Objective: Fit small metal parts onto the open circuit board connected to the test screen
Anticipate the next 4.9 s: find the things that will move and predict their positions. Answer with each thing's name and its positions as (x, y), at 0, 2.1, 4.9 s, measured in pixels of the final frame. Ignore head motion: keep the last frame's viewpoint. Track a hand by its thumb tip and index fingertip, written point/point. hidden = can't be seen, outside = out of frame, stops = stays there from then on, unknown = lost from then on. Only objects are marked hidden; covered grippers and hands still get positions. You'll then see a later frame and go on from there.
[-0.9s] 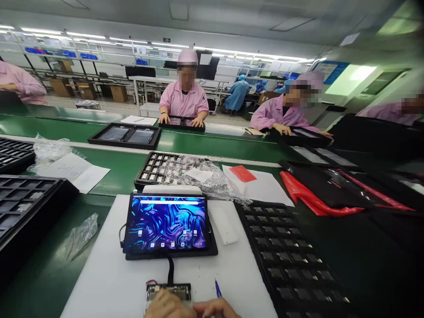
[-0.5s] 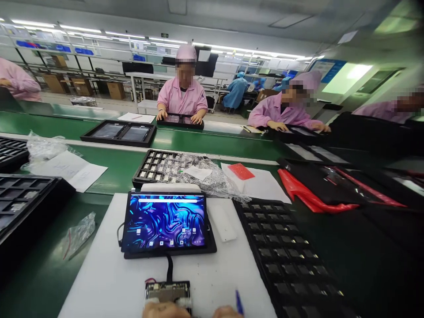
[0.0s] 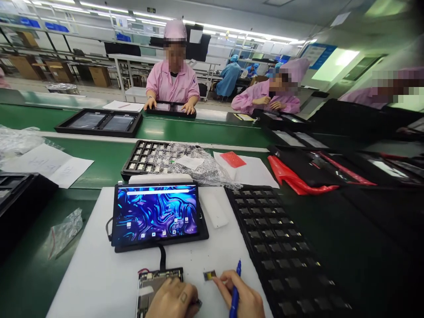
blue pen: (236, 290) outside (313, 268)
right hand: (217, 278)/(220, 287) (197, 310)/(199, 303) (305, 259)/(310, 255)

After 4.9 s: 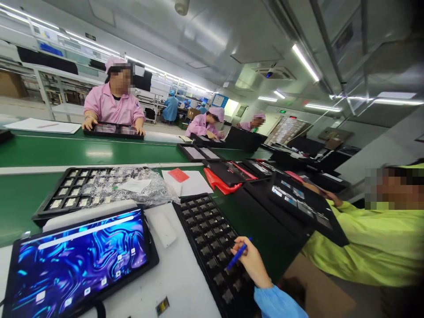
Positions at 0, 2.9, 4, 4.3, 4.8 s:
blue pen: (238, 254) outside outside outside outside
small metal module with yellow strip: (162, 307) outside outside outside outside
right hand: (233, 249)/(236, 244) outside outside outside outside

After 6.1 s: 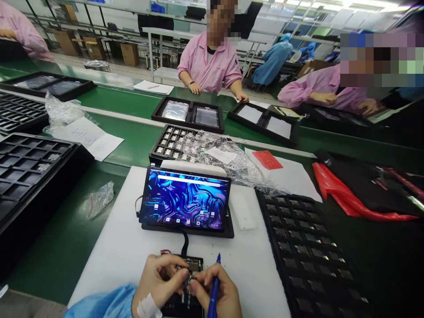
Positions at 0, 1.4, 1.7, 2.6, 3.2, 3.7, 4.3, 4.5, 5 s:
blue pen: (215, 288) (220, 292) (222, 293) (219, 291) (218, 290) (219, 291) (215, 292) stops
right hand: (192, 279)/(205, 287) (197, 280)/(208, 286) (197, 280)/(210, 287) (197, 276)/(209, 283) (196, 275)/(205, 280) (199, 277)/(206, 282) (196, 276)/(200, 280) (192, 275)/(201, 280) (190, 273)/(195, 271)

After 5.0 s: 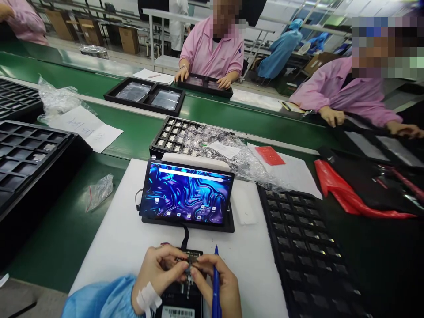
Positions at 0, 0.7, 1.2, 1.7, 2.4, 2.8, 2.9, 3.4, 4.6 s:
blue pen: (216, 283) (218, 285) (212, 291) (224, 287) (231, 291) (223, 288) stops
small metal module with yellow strip: (190, 268) (192, 266) (188, 265) (196, 277) (210, 267) (209, 261) stops
left hand: (189, 262)/(186, 260) (191, 261)/(185, 260) (188, 258)/(184, 258) (195, 284)/(189, 286) (193, 271)/(198, 275) (193, 268)/(200, 269) (193, 268)/(200, 269) (195, 269)/(201, 263) (194, 270)/(204, 264)
right hand: (190, 266)/(195, 264) (197, 267)/(203, 273) (195, 275)/(192, 264) (204, 275)/(206, 272) (215, 269)/(221, 272) (214, 264)/(217, 265) (213, 265)/(217, 265) (213, 263)/(214, 261) (213, 263)/(215, 261)

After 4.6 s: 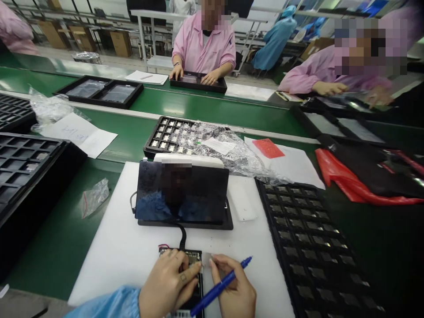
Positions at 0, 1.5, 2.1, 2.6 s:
blue pen: (221, 286) (230, 297) (233, 285) (232, 291)
left hand: (192, 271)/(202, 264) (175, 305)/(191, 298) (181, 298)/(188, 297) (179, 312)/(189, 295)
right hand: (212, 262)/(214, 260) (220, 267)/(224, 267) stops

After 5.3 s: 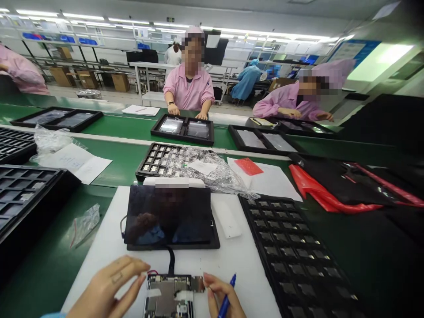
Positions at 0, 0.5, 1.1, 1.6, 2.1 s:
left hand: (139, 273)/(148, 267) (166, 290)/(165, 308) (181, 309)/(180, 316) (178, 286)/(185, 288) (182, 292)/(189, 297)

